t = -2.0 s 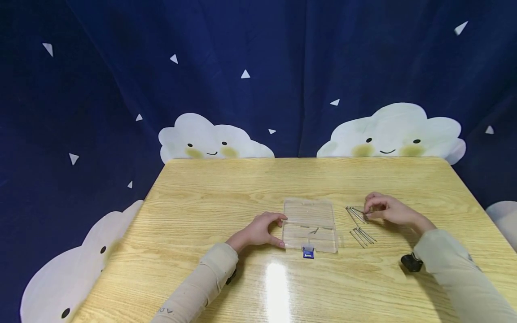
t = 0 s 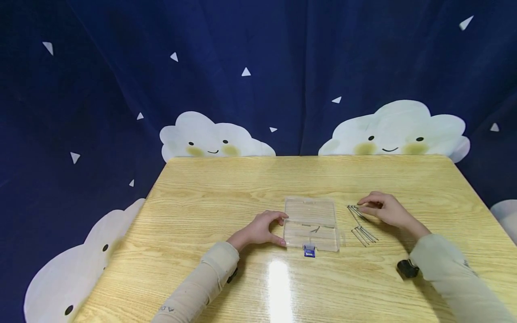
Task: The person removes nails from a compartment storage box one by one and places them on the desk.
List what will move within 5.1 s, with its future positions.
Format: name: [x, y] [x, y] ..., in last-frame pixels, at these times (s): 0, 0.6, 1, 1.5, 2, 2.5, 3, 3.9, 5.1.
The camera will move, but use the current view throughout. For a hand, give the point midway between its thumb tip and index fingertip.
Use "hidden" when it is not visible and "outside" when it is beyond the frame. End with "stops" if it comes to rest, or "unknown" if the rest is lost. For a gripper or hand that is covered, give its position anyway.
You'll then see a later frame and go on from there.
right hand: [361, 207] [340, 216] [330, 224] [321, 229] [318, 230] [317, 230] [316, 231] [316, 231] [320, 225]

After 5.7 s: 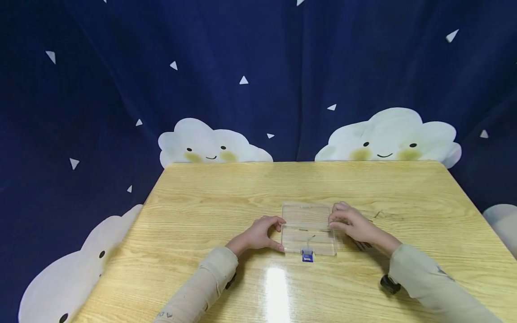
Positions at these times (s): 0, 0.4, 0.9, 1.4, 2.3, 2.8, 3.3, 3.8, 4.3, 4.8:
small metal nail: [329, 226] [343, 226] [362, 225] [376, 222] [377, 218] hidden hidden hidden hidden hidden
right hand: [332, 225] [346, 225] [365, 225] [378, 222] [379, 217] [365, 216] [347, 221] [326, 230] [318, 234] [316, 234]

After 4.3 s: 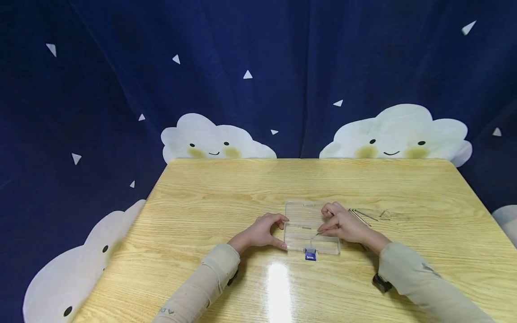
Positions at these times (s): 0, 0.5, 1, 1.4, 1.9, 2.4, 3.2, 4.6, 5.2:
small metal nail: [315, 236] [315, 236] [313, 235] [312, 234] [309, 234] [309, 233] [312, 227] [347, 213] [372, 211]
right hand: [322, 233] [319, 233] [318, 233] [314, 234] [312, 234] [311, 235] [314, 227] [348, 213] [374, 211]

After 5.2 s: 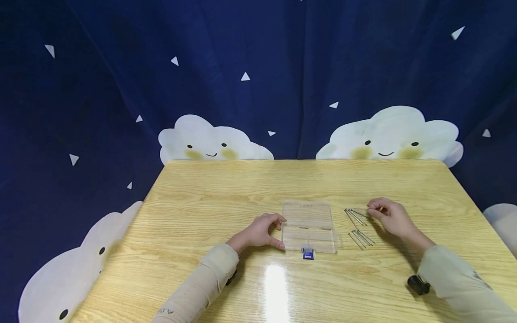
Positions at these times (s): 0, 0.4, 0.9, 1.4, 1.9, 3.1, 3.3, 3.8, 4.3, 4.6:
small metal nail: [368, 211] [381, 212] hidden hidden hidden hidden hidden hidden hidden hidden
right hand: [370, 210] [384, 212] [384, 210] [363, 213] [336, 224] [320, 230] stops

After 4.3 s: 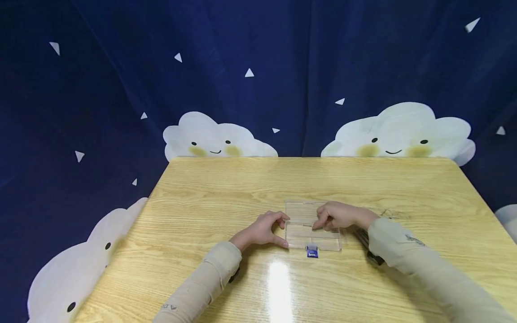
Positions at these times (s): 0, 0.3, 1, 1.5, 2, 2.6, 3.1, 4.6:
small metal nail: [313, 230] [314, 229] [315, 227] [310, 232] [310, 230] [313, 231] [313, 231] [363, 227]
right hand: [320, 228] [321, 228] [322, 230] [317, 232] [316, 231] [314, 231] [315, 231] [367, 224]

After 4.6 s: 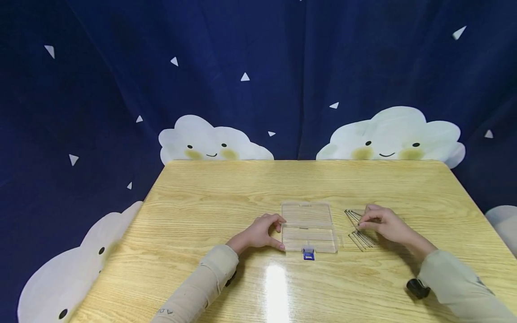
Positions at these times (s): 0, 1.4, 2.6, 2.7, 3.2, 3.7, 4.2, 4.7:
right hand: [362, 226] [374, 220] [315, 229] [313, 229] [312, 231] [305, 228] [303, 232] [303, 234]

